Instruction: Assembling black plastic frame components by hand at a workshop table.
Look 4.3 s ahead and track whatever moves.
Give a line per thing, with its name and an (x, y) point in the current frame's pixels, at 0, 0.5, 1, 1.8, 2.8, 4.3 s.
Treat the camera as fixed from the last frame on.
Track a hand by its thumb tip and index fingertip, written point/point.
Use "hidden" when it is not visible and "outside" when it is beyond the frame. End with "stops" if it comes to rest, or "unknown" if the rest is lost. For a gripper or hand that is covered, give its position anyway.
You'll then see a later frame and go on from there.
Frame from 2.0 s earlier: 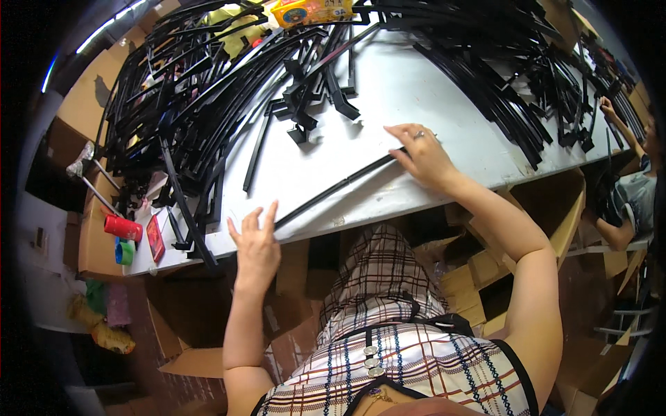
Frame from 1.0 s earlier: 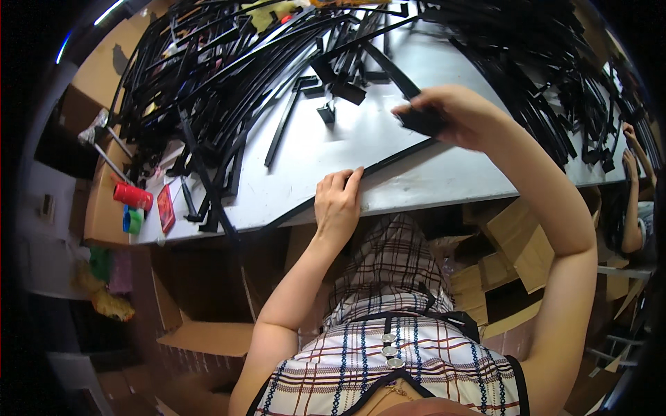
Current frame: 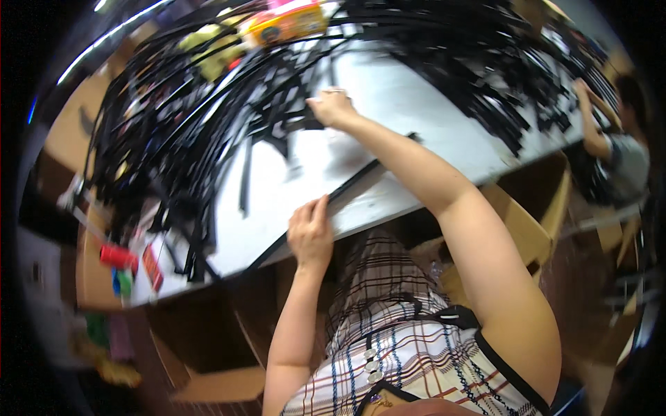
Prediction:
large black rectangular plastic frame: (328, 200) (334, 191) (332, 199) (344, 230) (340, 232) (346, 232)
black plastic side strip with corner bracket: hidden hidden (509, 75) (460, 123) (426, 115) (410, 102)
left hand: (331, 210)/(334, 193) (324, 208)/(325, 192) (321, 215)/(320, 198) (323, 247)/(339, 225) (320, 248)/(334, 228) (329, 251)/(339, 233)
right hand: (328, 94)/(338, 92) (495, 80)/(502, 83) (496, 83)/(491, 81) (478, 155)/(465, 160) (445, 149)/(433, 160) (442, 151)/(433, 157)

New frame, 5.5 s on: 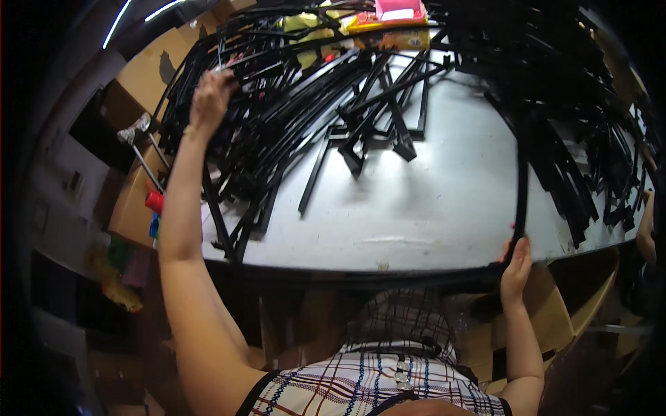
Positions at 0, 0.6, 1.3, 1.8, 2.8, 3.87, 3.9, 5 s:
large black rectangular plastic frame: (369, 281) (441, 255) (462, 265) (487, 272) (486, 279) (390, 253) (387, 250) (407, 224)
black plastic side strip with corner bracket: (522, 177) (598, 175) (618, 174) (626, 165) (626, 171) (640, 151) (638, 152) (615, 160)
left hand: (234, 84)/(233, 74) (180, 43)/(180, 20) unknown
right hand: (524, 240)/(514, 226) (565, 216)/(563, 199) (640, 132)/(631, 117) (629, 128)/(625, 121) (631, 133)/(627, 126) (641, 134)/(632, 119) (641, 134)/(631, 119) (551, 213)/(547, 205)

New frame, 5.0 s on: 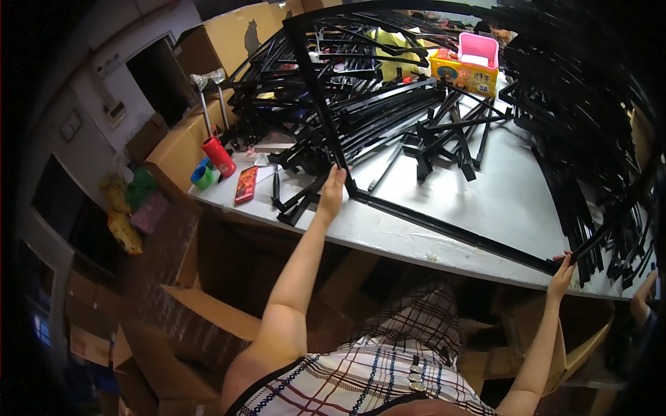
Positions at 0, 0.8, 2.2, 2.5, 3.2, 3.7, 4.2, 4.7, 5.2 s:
large black rectangular plastic frame: (456, 233) (408, 244) (415, 248) (428, 245) (431, 249) (421, 244) (435, 249) (427, 239) (462, 242)
black plastic side strip with corner bracket: (624, 213) (634, 143) hidden hidden hidden hidden hidden (641, 177) (640, 219)
small hammer with black handle: (277, 185) (277, 185) (266, 182) (168, 76) (191, 57) (85, 100) (243, 172) (269, 196) (269, 196)
left hand: (337, 169)/(342, 161) (347, 178)/(351, 188) (271, 180)/(272, 188) (181, 115)/(176, 89) (154, 83)/(162, 54) (119, 74)/(128, 43) (236, 189)/(235, 177) (317, 183)/(312, 169) (359, 197)/(363, 190)
right hand: (567, 256)/(565, 250) (233, 27)/(276, 27) (317, 21)/(309, 10) (307, 18)/(327, 15) (307, 24)/(324, 26) (301, 23)/(317, 26) (309, 28)/(331, 13) (414, 14)/outside (631, 235)/(650, 249)

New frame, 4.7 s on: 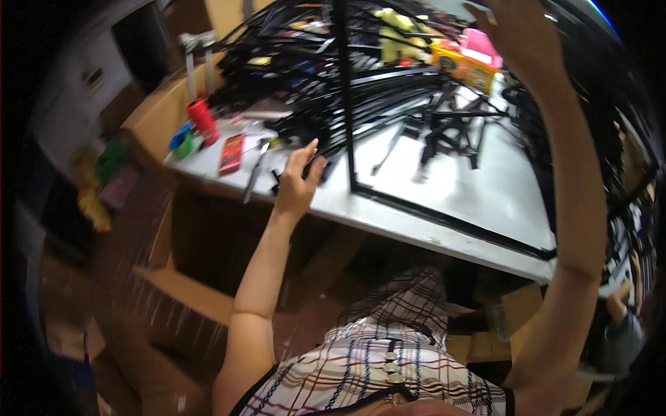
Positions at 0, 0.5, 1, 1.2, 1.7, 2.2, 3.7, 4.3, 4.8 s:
large black rectangular plastic frame: (450, 222) (465, 227) (441, 254) (424, 268) (398, 80) (428, 21) hidden hidden hidden
black plastic side strip with corner bracket: (635, 192) (622, 222) (622, 201) (582, 173) hidden hidden hidden hidden hidden
long black L-shaped plastic strip: hidden hidden hidden hidden hidden hidden hidden (377, 106) (387, 91)
left hand: (317, 159)/(310, 143) (355, 176)/(358, 169) (294, 214)/(301, 208) (233, 249)/(239, 229) (276, 118)/(284, 118) (367, 1)/(360, 9) (375, 218)/(377, 208) (343, 129)/(342, 122) (343, 109)/(339, 106)
right hand: (472, 12)/outside (611, 234)/(627, 248) (565, 238)/(567, 230) (553, 211)/(557, 198) (473, 225)/(485, 202) (446, 252)/(460, 228) (509, 220)/(512, 206) (523, 223)/(528, 218) (523, 225)/(528, 221)

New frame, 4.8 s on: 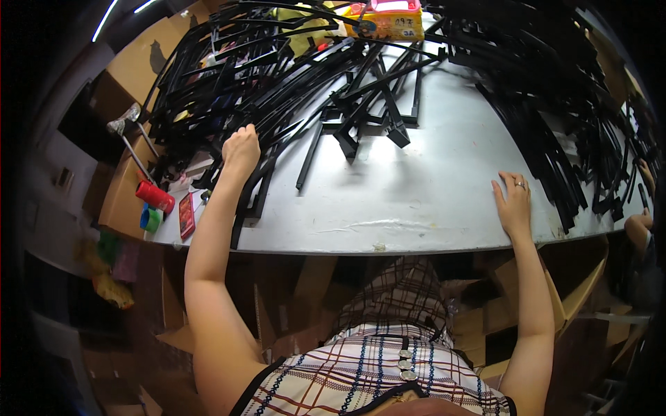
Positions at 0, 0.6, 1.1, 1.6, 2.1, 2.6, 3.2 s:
long black L-shaped plastic strip: (291, 94) (310, 78) (378, 252) (303, 189) (300, 176) (296, 181) (305, 187)
left hand: (255, 135)/(251, 133) (284, 147)/(280, 162) (211, 223)/(202, 209) (350, 264)/(328, 235) (328, 250)/(320, 231) (300, 264)/(315, 256) (308, 264)/(317, 260)
right hand: (498, 184)/(504, 175) (497, 185)/(503, 173) (472, 259)/(474, 228) (363, 268)/(370, 252) (341, 216)/(345, 203) (444, 123)/(452, 118) (516, 159)/(520, 159)

